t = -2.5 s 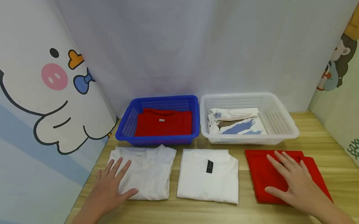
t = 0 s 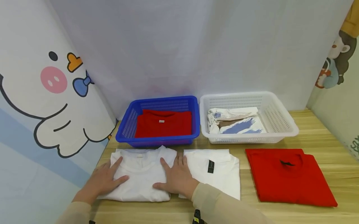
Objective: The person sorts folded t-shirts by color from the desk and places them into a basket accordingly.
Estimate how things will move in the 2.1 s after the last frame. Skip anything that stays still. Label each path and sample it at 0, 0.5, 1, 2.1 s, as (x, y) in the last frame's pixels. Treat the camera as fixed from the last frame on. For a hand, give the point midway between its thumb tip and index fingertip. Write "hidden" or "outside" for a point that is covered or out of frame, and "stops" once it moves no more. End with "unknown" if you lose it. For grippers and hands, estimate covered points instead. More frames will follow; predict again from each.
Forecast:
left hand: (126, 163) (125, 160) (121, 162) (115, 160)
right hand: (157, 168) (154, 168) (157, 165) (159, 160)

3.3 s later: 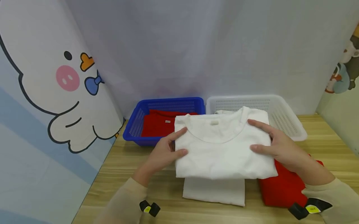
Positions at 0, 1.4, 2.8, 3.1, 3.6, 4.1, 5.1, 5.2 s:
folded plain white t-shirt: (223, 146) (254, 114) (250, 118) (246, 123) stops
left hand: (185, 138) (222, 108) (225, 111) (224, 112) (225, 109) (209, 117) (184, 164) (184, 165)
right hand: (242, 132) (267, 105) (264, 110) (264, 110) (263, 111) (266, 118) (254, 157) (251, 159)

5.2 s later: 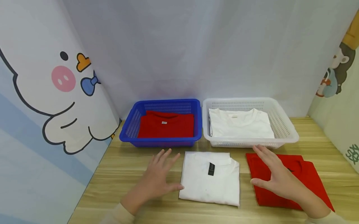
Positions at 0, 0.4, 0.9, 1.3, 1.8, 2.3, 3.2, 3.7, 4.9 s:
folded white t-shirt with black tag: (210, 178) (210, 178) (210, 178) (210, 178) (210, 177) (210, 178) (210, 178) (212, 173) (232, 137)
left hand: (180, 166) (186, 170) (193, 169) (195, 169) (194, 169) (191, 167) (192, 168) (191, 163) (207, 130)
right hand: (245, 160) (229, 168) (220, 171) (218, 171) (217, 172) (216, 169) (217, 166) (220, 164) (241, 130)

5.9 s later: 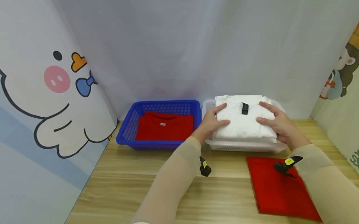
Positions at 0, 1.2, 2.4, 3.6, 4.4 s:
folded white t-shirt with black tag: (245, 118) (242, 123) (241, 128) stops
left hand: (224, 112) (224, 115) (221, 112) (203, 129) (212, 146)
right hand: (250, 111) (249, 114) (254, 110) (311, 136) (325, 154)

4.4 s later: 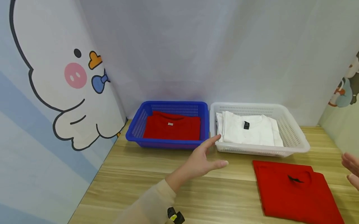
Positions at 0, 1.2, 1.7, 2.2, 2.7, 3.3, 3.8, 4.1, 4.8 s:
folded red t-shirt with black tag: (297, 193) (295, 192) (287, 192) (268, 191) (257, 191) (254, 192) (254, 193) (252, 191) (244, 183)
left hand: (220, 146) (267, 177) (260, 181) (244, 180) (235, 179) (230, 177) (232, 180) (229, 176) (217, 165)
right hand: (333, 160) (302, 179) (292, 181) (273, 181) (256, 182) (255, 179) (261, 175) (260, 177) (253, 170)

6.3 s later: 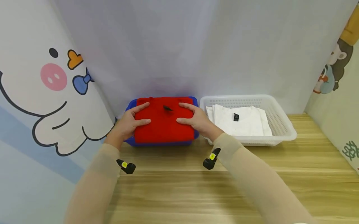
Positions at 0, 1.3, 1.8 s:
right hand: (176, 111) (168, 114) (167, 116)

